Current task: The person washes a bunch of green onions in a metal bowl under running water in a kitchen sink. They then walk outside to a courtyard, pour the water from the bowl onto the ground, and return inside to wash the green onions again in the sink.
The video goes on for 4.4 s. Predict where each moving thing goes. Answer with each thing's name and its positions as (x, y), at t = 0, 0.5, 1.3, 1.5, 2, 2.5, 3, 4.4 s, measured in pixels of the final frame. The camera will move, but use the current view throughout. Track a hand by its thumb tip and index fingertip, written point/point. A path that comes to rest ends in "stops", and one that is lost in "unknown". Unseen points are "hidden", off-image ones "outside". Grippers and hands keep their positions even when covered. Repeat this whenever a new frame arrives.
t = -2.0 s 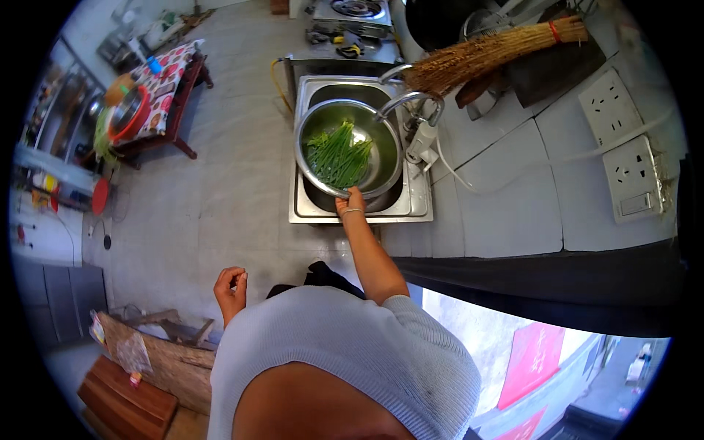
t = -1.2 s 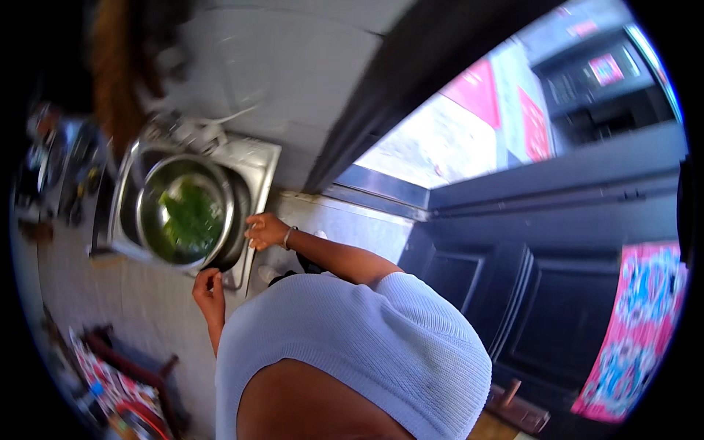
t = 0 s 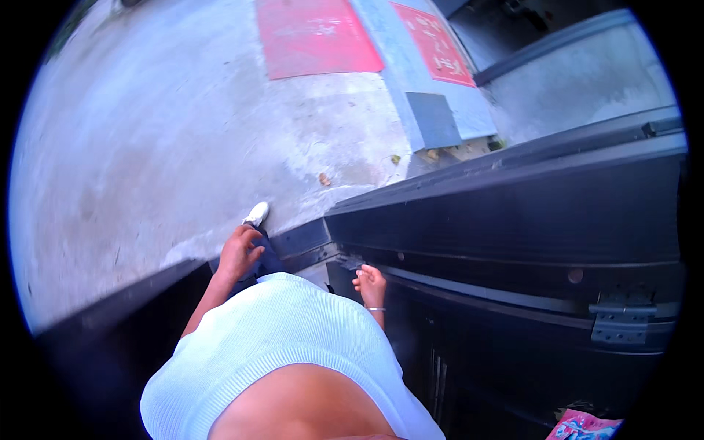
left hand: (260, 250)/(258, 238) (284, 146)/(286, 137) (322, 164)/(326, 158) (333, 205)/(339, 198) (354, 341)/(365, 348) (343, 409)/(345, 416) outside outside
right hand: (359, 272)/(361, 267) (395, 229)/(407, 233) (361, 276)/(368, 277) (352, 308)/(358, 308) (300, 394)/(298, 394) (200, 409)/(191, 407) (144, 404)/(126, 405) (191, 436)/(188, 434)

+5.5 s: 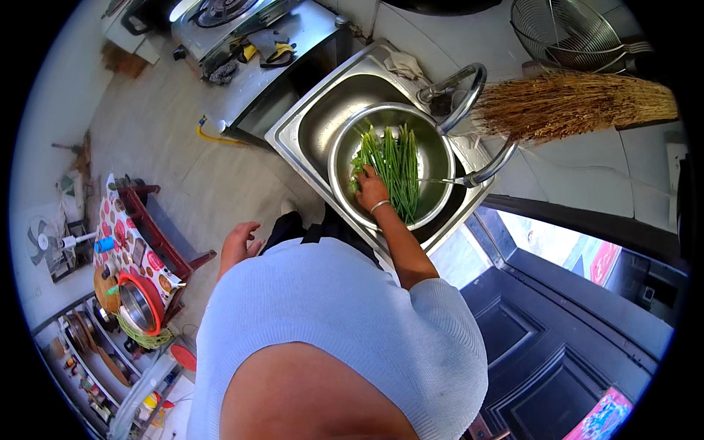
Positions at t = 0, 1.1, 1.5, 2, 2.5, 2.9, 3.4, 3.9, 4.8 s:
bunch of green onions: (392, 170) (384, 164) (377, 168) (375, 164) (393, 158) (395, 161) (392, 166) stops
left hand: (260, 242)/(257, 226) (243, 207)/(247, 190) (246, 209)/(248, 192) (249, 212)/(250, 195) (249, 211)/(250, 195) (248, 212)/(248, 195) (250, 210)/(249, 193) (252, 209)/(253, 193) (251, 215)/(253, 198)
right hand: (360, 192)/(359, 175) (396, 167)/(408, 154) (384, 175)/(401, 160) (376, 186)/(385, 167) (377, 186)/(385, 170) (367, 195)/(375, 173) (378, 197)/(386, 180) (389, 204)/(399, 195) (398, 198)/(410, 189)

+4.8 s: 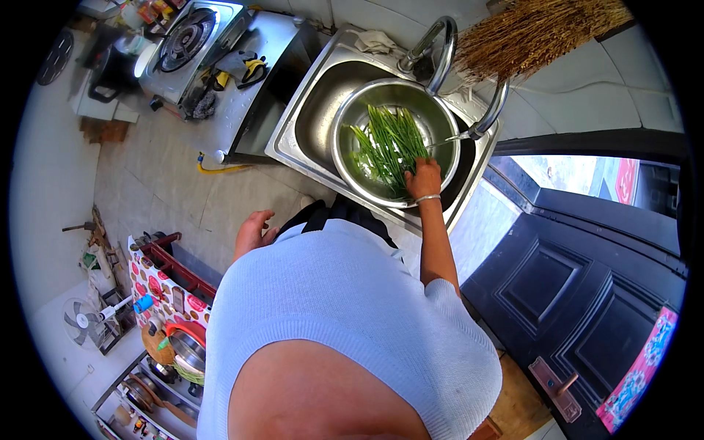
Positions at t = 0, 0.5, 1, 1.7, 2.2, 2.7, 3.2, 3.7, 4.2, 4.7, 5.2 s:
right hand: (409, 173)/(417, 161) (385, 167)/(398, 139) (382, 163)/(385, 140) (389, 141)/(399, 128) (381, 164)/(377, 159) (399, 174)/(395, 172) (393, 189)/(398, 176) (404, 148)/(411, 142) (386, 146)/(393, 127) (377, 167)/(384, 143) (379, 161)/(388, 138)

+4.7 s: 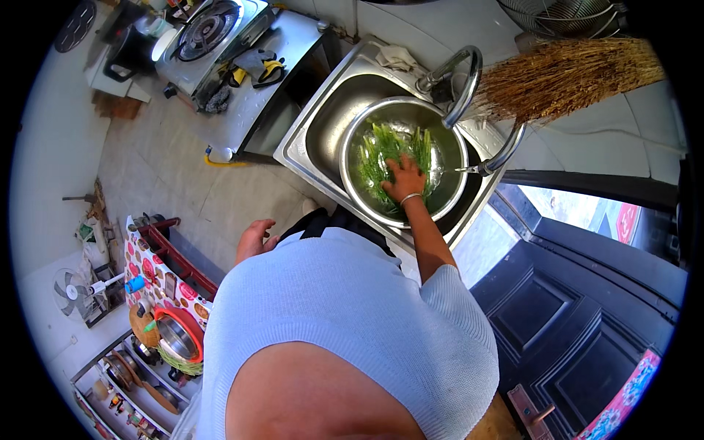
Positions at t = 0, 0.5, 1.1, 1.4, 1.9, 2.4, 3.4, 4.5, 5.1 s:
left hand: (277, 238)/(272, 223) (275, 239)/(271, 224) (276, 239)/(271, 224) (275, 241)/(271, 226) (275, 239)/(271, 224) (277, 240)/(272, 225) (251, 216)/(246, 203) (270, 203)/(270, 189) (277, 199)/(279, 183)
right hand: (383, 183)/(393, 160) (385, 178)/(397, 156) (397, 169)/(403, 154) (403, 164)/(414, 150) (381, 178)/(398, 148) (381, 175)/(401, 148) (385, 174)/(400, 154) (401, 195)/(409, 192) (389, 201)/(397, 196)

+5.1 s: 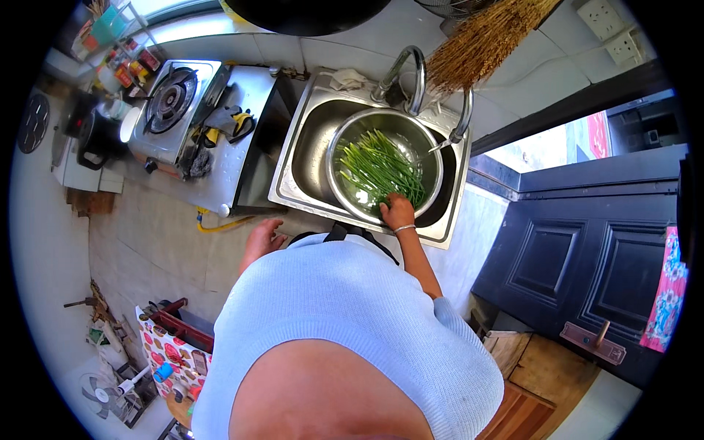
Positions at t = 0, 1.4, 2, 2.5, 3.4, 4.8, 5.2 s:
left hand: (283, 238)/(281, 222) (291, 247)/(288, 233) (294, 248)/(291, 233) (295, 250)/(291, 234) (284, 275)/(276, 262) (364, 155)/(361, 158) (365, 173)/(357, 161)
right hand: (383, 205)/(388, 198) (370, 209)/(375, 206) (369, 209)/(374, 207) (368, 209)/(373, 206) (357, 192)/(350, 167) (386, 165)/(396, 150) (381, 185)/(385, 164)

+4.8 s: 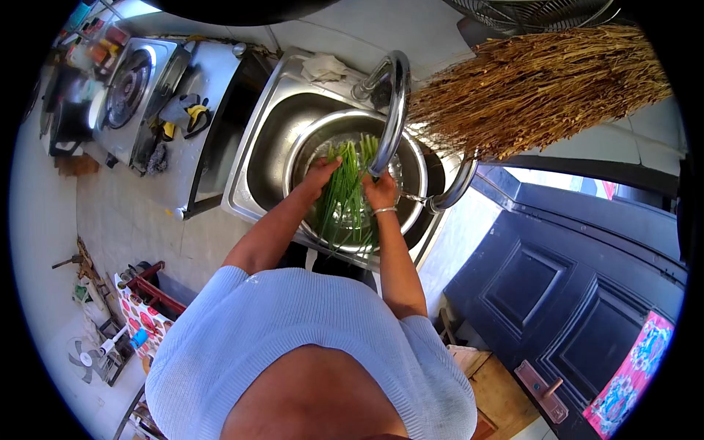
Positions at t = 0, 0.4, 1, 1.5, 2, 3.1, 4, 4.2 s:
left hand: (340, 159)/(337, 159) (338, 179)/(332, 162) (335, 170)/(332, 165) (331, 172)/(328, 166) (340, 189)/(344, 157) (334, 190)/(341, 163) (307, 213)/(308, 196) (299, 213)/(298, 197)
right hand: (363, 176)/(379, 158) (354, 198)/(363, 173) (345, 208)/(355, 181) (343, 213)/(347, 186) (361, 194)/(371, 178) (346, 212)/(355, 185) (351, 231)/(360, 228) (350, 231)/(360, 229)

